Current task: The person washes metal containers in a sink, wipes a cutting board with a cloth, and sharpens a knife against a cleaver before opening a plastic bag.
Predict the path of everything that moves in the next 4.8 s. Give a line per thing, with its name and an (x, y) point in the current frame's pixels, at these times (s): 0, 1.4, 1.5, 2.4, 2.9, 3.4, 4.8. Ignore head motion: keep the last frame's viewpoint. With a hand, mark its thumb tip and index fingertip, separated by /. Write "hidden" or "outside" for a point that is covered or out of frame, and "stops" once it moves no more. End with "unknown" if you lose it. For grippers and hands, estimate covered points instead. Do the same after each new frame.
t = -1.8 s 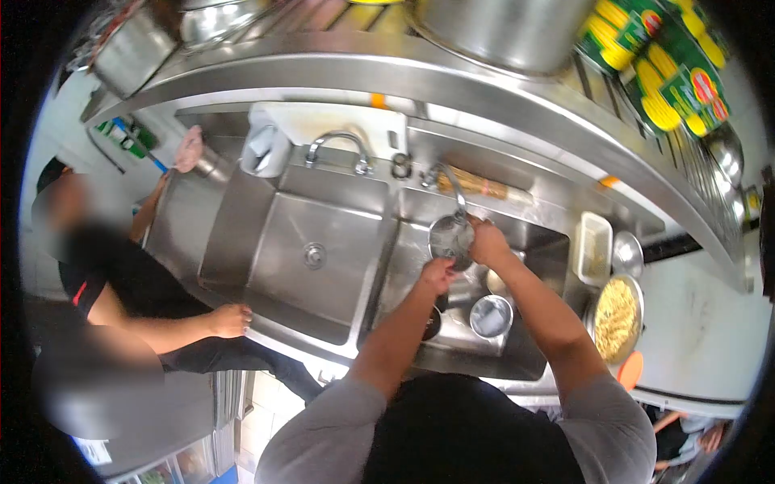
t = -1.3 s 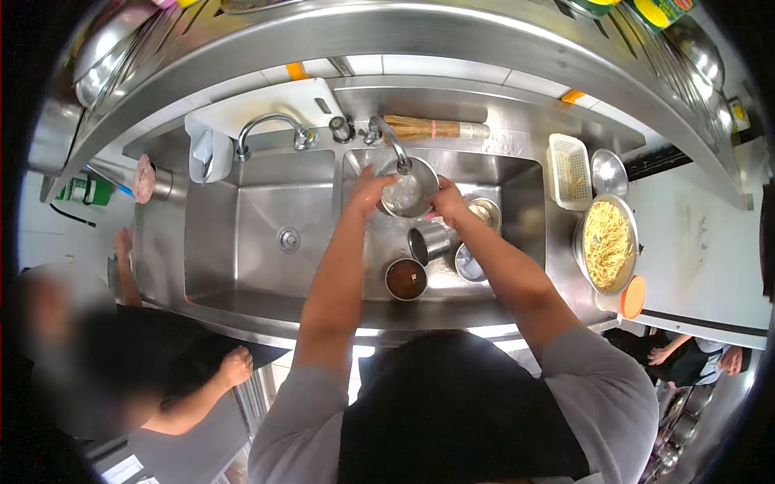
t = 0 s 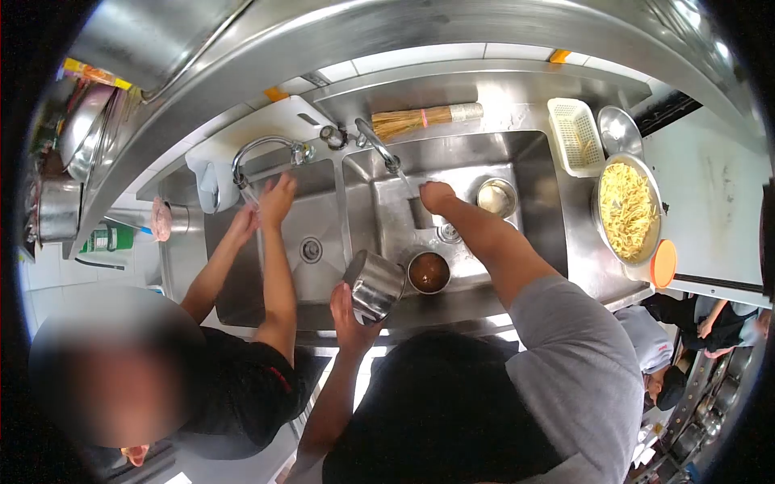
large steel pot: (374, 284) (346, 309) (343, 309) (344, 329) (338, 327) (345, 337) (335, 338)
steel cup with handle: (425, 212) (406, 201) (407, 189) (396, 211) (396, 193) (408, 208) (394, 181)
left hand: (379, 313)/(347, 285) (368, 333)/(307, 324) (363, 332)/(305, 325) (335, 344)/(337, 341) (327, 338)/(326, 340) (327, 321)/(313, 311) (365, 356)/(354, 357)
right hand: (424, 196)/(426, 194) (402, 194)/(413, 193) (398, 187)/(411, 185) (401, 207)/(413, 203) (393, 191)/(405, 187) (430, 181)/(421, 193) (406, 174)/(406, 173)

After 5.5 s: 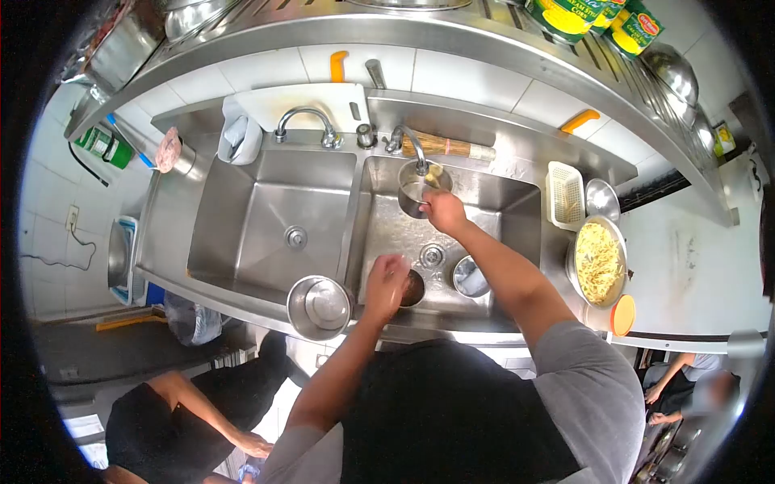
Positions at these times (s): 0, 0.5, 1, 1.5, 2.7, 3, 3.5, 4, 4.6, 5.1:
large steel pot: (320, 307) (320, 307) (320, 307) (320, 307) (320, 307) (320, 307) (319, 308) (319, 309) (423, 266) (372, 276)
steel cup with handle: (423, 189) (439, 199) (411, 187) (440, 179) (412, 191) (417, 217) (294, 303) (319, 304) hidden hidden
left hand: (405, 261)/(399, 259) (425, 183)/(416, 178) (396, 196)/(396, 195) (420, 192)/(413, 189) (347, 228)/(344, 219) (268, 277)/(271, 279) (227, 317)/(233, 302) (284, 324)/(274, 308) (288, 324)/(281, 310) (325, 281)/(351, 266)
right hand: (424, 207)/(429, 205) (463, 208)/(454, 205) (402, 187)/(395, 190) (452, 172)/(443, 172) (421, 198)/(424, 195) (445, 218)/(433, 212) (332, 305)/(328, 301) (350, 327)/(346, 318) (456, 262)/(436, 260) (412, 263)/(382, 263)

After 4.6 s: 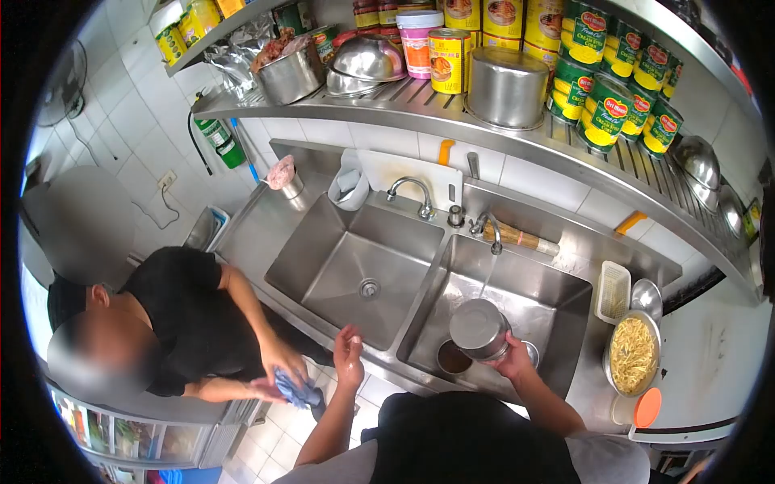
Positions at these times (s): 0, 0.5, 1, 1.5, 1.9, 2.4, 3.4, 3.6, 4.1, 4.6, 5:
large steel pot: (480, 329) (440, 318) (208, 172) (235, 85) (244, 88) (262, 95) stops
steel cup with brown sauce residue: (454, 356) (454, 356) (454, 356) (454, 356) (453, 354) (459, 349) (500, 280) (497, 288) (495, 272) (504, 283) (505, 272)
left hand: (357, 337)/(352, 327) (401, 312)/(425, 308) (209, 193)/(214, 184) (227, 106)/(240, 103) (229, 110)/(235, 110) (382, 265)/(384, 265) (505, 266)/(489, 260) (495, 268)/(490, 265) (487, 254)/(479, 257) (498, 262)/(493, 259) (495, 256)/(490, 259)
right hand: (507, 330)/(491, 327) (474, 315)/(449, 312) (491, 357)/(491, 360) (473, 378)/(476, 377) (452, 371)/(455, 362) (457, 357)/(457, 351) (489, 283)/(493, 283) (493, 300)/(496, 297) (486, 292)/(489, 293) (523, 294)/(518, 296) (495, 295)/(493, 290)

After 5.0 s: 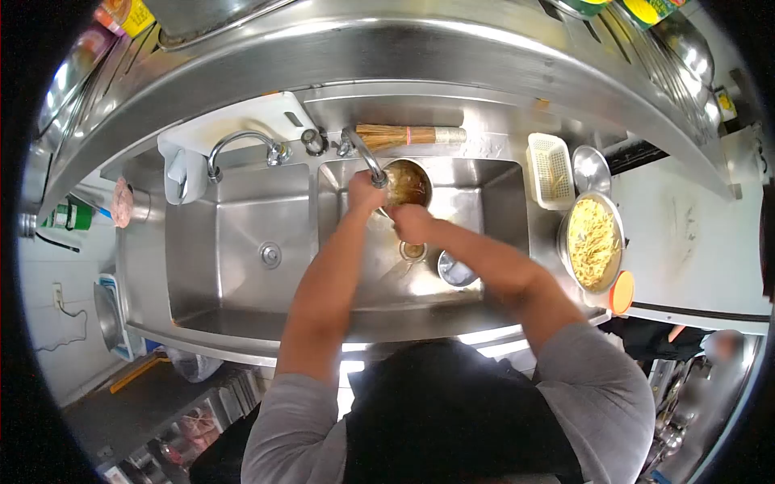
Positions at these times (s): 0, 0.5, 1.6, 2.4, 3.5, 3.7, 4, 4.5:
steel cup with brown sauce residue: (404, 188) (408, 182) (404, 197) (384, 187) (372, 214) stops
left hand: (383, 178)/(378, 182) (388, 180)/(381, 186) (390, 184)/(376, 186) (385, 193)/(380, 189) (369, 259)/(362, 261) (387, 223)/(392, 227) (382, 185)/(386, 187) (329, 160)/(326, 156)
right hand: (403, 224)/(398, 216) (407, 217)/(403, 213) (406, 238)/(402, 226) (381, 188)/(369, 183) (383, 216)/(379, 210) (380, 185)/(374, 181) (370, 187)/(368, 188) (376, 192)/(375, 195)

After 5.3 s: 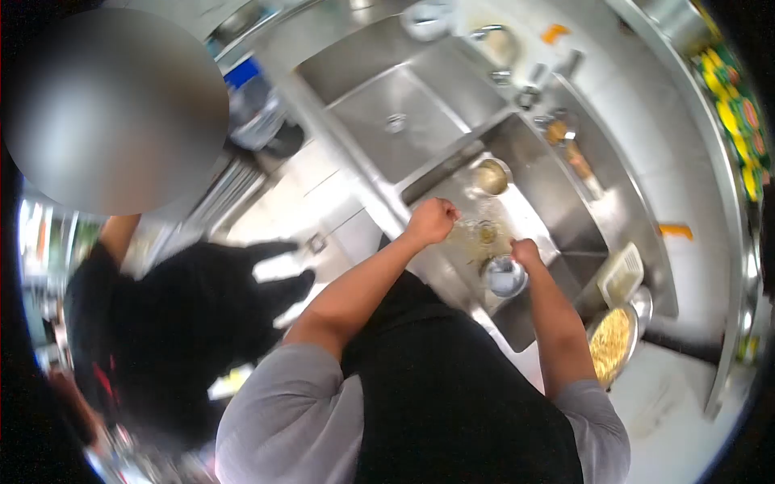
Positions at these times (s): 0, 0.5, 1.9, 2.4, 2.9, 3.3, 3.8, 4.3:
left hand: (456, 214)/(452, 218) (388, 355)/(381, 329) (268, 408)/(267, 406) (485, 436)/(518, 423) (548, 327)/(563, 364) (556, 270)/(578, 301) (544, 202)/(575, 258) (543, 180)/(568, 236)
right hand: (508, 244)/(511, 251) (375, 299)/(362, 284) (268, 269)/(265, 258) (407, 104)/(396, 92) (567, 53)/(574, 59) (561, 60)/(576, 58) (556, 53)/(570, 48) (556, 39)/(571, 30)

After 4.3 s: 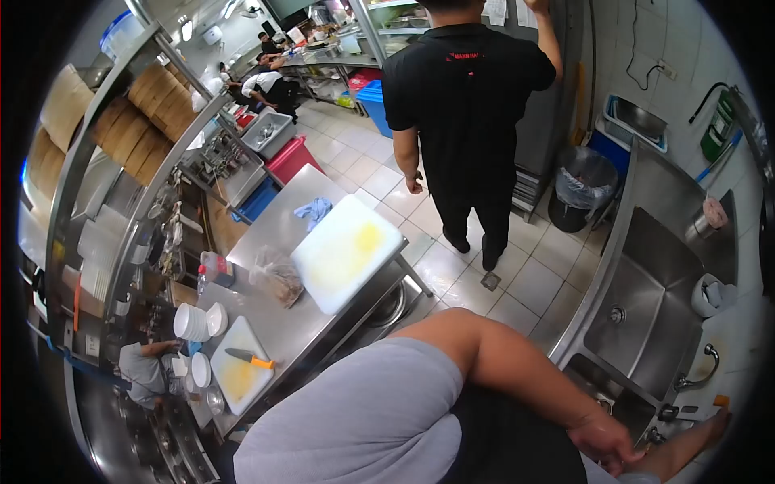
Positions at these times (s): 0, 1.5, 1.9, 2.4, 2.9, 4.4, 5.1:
steel cleaver: hidden (366, 260) (338, 242) (336, 188) (337, 157) (356, 210) (377, 202)
blue cloth: (314, 212) (314, 212) (314, 212) (314, 212) (315, 205) (344, 250) (349, 249)
left hand: (641, 450)/(606, 483) (252, 300)/(291, 282) (255, 271)/(279, 263) (282, 215)/(282, 221) (325, 202)/(314, 201) (350, 266)/(344, 263) (350, 266)/(342, 268)

